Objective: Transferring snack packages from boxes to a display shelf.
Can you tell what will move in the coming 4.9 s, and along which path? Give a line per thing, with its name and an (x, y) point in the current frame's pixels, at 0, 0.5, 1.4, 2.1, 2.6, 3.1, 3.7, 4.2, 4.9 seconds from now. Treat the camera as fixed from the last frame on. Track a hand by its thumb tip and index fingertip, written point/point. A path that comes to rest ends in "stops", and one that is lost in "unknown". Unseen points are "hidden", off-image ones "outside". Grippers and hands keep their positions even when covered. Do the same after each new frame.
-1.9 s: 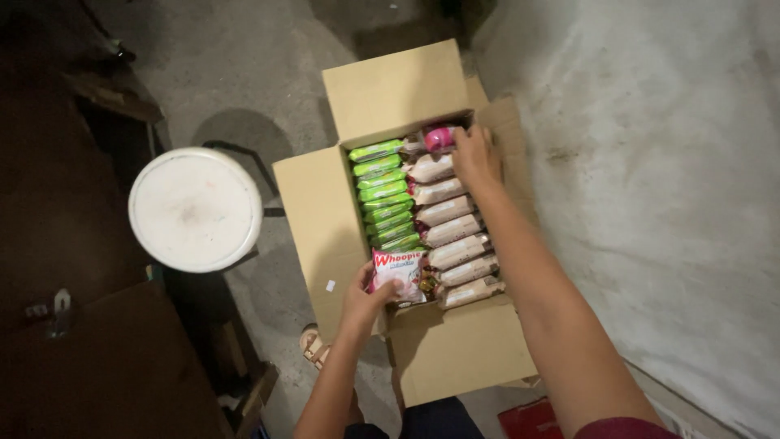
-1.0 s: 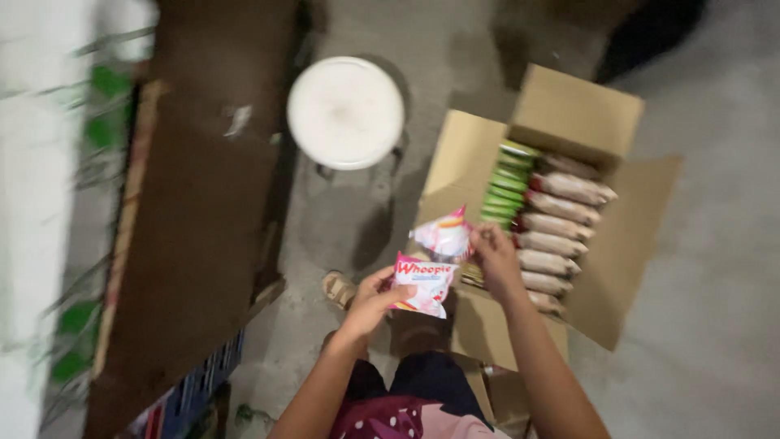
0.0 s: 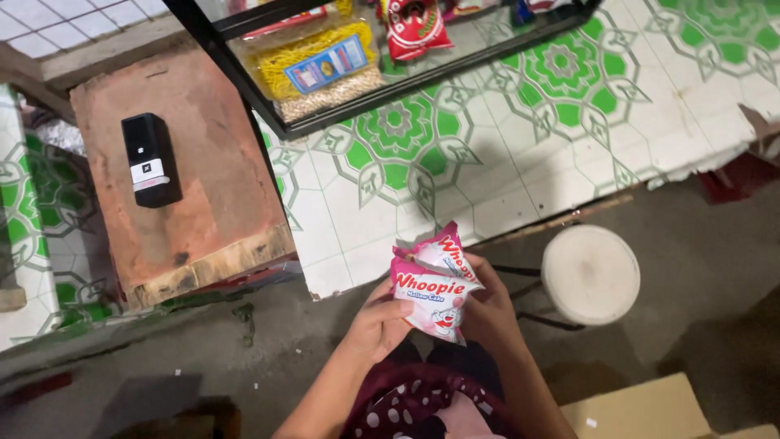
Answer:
pink Whoopie snack pack: (430, 300) (478, 121) (483, 35) (471, 11) (478, 6) outside outside outside outside
pink Whoopie snack pack: (446, 255) (501, 95) outside outside stops
left hand: (408, 305)/(428, 269) (440, 195)/(439, 163) (444, 126)/(428, 109) (448, 93)/(428, 73) (459, 80)/(437, 56) (430, 42)/(405, 13) (416, 44)/(409, 6) (415, 44)/(400, 18) (415, 44)/(401, 3)
right hand: (455, 290)/(454, 259) (513, 117)/(522, 83) (514, 2)/outside (505, 20)/outside (477, 82)/(472, 45) (495, 52)/(503, 21) (489, 45)/(500, 5) (481, 49)/(492, 10) (458, 17)/outside

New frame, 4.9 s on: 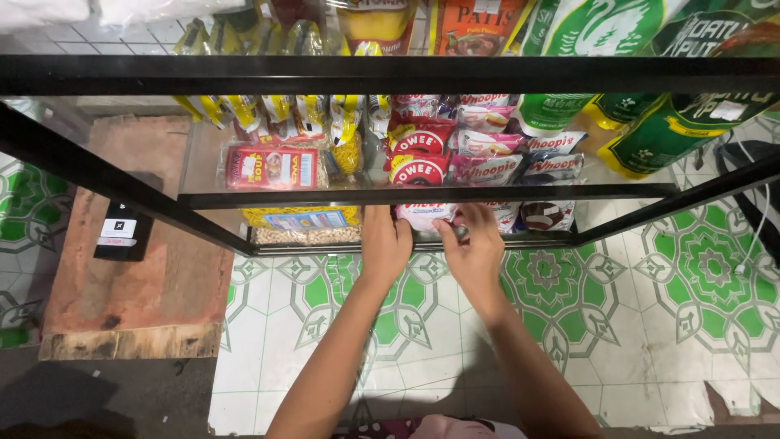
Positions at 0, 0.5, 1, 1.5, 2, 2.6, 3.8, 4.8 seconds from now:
pink Whoopie snack pack: (425, 215) (426, 216) (471, 229) stops
green Silver Swan vinegar pouch: (583, 59) (583, 59) (583, 59) (583, 59) (580, 55) (581, 51) (645, 109) (724, 124)
dark green Datu Puti pouch: (685, 122) (685, 122) (685, 122) (685, 122) (686, 95) (698, 67) outside outside
left hand: (396, 220)/(394, 184) (410, 235)/(392, 193) (432, 258)/(421, 217) (553, 172)/(547, 92) (561, 111)/(542, 51) (557, 115)/(545, 92) (589, 162)/(584, 112) (642, 165)/(623, 118)
right hand: (438, 220)/(458, 203) (437, 227)/(452, 198) (507, 232)/(518, 226) (640, 149)/(693, 108) (629, 145)/(674, 95) (628, 115)/(667, 70) (614, 171)/(680, 136) (647, 188)/(679, 177)

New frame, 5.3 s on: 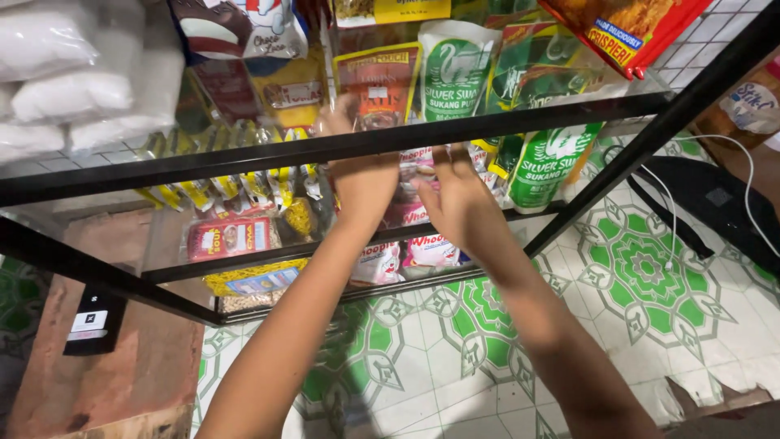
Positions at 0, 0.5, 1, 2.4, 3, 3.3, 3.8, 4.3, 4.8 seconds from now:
orange Lorins patis pouch: (378, 91) (384, 98) (391, 116) (477, 98) stops
red Silver Swan soy sauce pouch: hidden hidden (372, 57) (372, 57) (378, 78) (387, 106) (411, 155) (484, 140) (487, 141)
left hand: (386, 124)/(353, 101) (369, 125)/(337, 111) (372, 148)/(371, 143) (382, 105)/(374, 104) (379, 104)/(358, 106) (368, 134)/(353, 130) (388, 179)/(378, 171) (444, 165)/(443, 144) (402, 139)/(402, 131)
right hand: (419, 184)/(433, 152) (424, 174)/(435, 149) (423, 180)/(429, 153) (449, 190)/(458, 169) (448, 192)/(453, 177) (444, 191)/(448, 178) (410, 203)/(438, 161) (462, 190)/(485, 162) (445, 202)/(451, 190)

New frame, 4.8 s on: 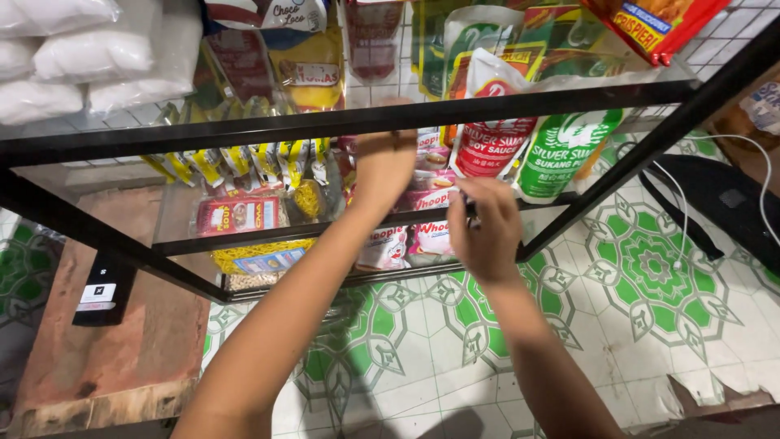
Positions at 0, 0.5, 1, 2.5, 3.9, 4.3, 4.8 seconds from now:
red Silver Swan soy sauce pouch: (373, 43) (375, 40) (375, 51) (392, 75) hidden hidden hidden
yellow Mang Tomas sauce pouch: (308, 73) (308, 73) (308, 73) (308, 73) hidden hidden (407, 60)
left hand: (412, 128)/(412, 119) (397, 63)/(379, 60) (388, 69)/(374, 62) (360, 173)/(344, 143) (381, 115)/(371, 117) (397, 113)/(395, 111) (401, 101)/(390, 97)
right hand: (453, 193)/(460, 181) (454, 195)/(458, 181) (455, 196)/(460, 184) (394, 164)/(397, 149) (391, 137)/(394, 125) (402, 143)/(400, 124) (381, 141)/(390, 108)

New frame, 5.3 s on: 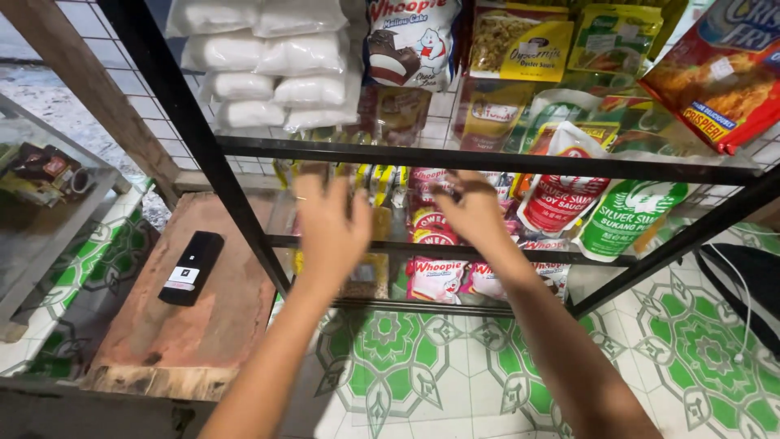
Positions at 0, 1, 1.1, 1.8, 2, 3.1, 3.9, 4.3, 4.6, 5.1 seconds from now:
bunch of yellow and white snack packets: (345, 180) (337, 175) (339, 175) (354, 167) (356, 167) (359, 173) (368, 185) (396, 245) (491, 249) (633, 97)
left hand: (362, 197)/(354, 181) (347, 188)/(332, 163) (362, 195)/(354, 164) (331, 156)/(311, 160) (339, 153)/(322, 158) (317, 162)/(300, 146) (343, 200)/(311, 167) (376, 290)/(326, 248) (453, 307)/(405, 245) (591, 133)/(562, 62)
right hand: (433, 187)/(445, 170) (382, 191)/(394, 166) (381, 191)/(392, 160) (379, 183)/(402, 147) (382, 185)/(405, 154) (388, 182)/(409, 147) (399, 202)/(409, 172) (446, 286)/(477, 217) (549, 299)/(620, 228) (669, 137)/(731, 84)

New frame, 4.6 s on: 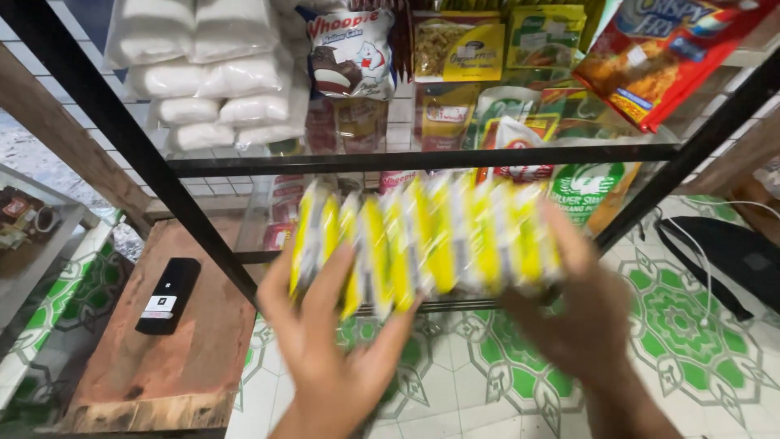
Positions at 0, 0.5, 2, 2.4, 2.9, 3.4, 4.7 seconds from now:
yellow Mang Tomas sauce pouch: (360, 124) (360, 124) hidden hidden (428, 171) (438, 174) (451, 150)
bunch of yellow and white snack packets: (424, 241) (543, 91) hidden hidden hidden hidden hidden
left hand: (402, 301)/(343, 246) (517, 126)/(482, 64) (359, 156)/(347, 158) (351, 163)/(350, 162) (410, 159)/(406, 157) (426, 157)/(429, 149) (371, 166)/(368, 164)
right hand: (496, 284)/(545, 211) (591, 123)/(635, 71) (396, 228)/(398, 213) (403, 223)/(406, 205) (419, 214)/(421, 185) (437, 203)/(445, 172) (427, 210)/(427, 200)

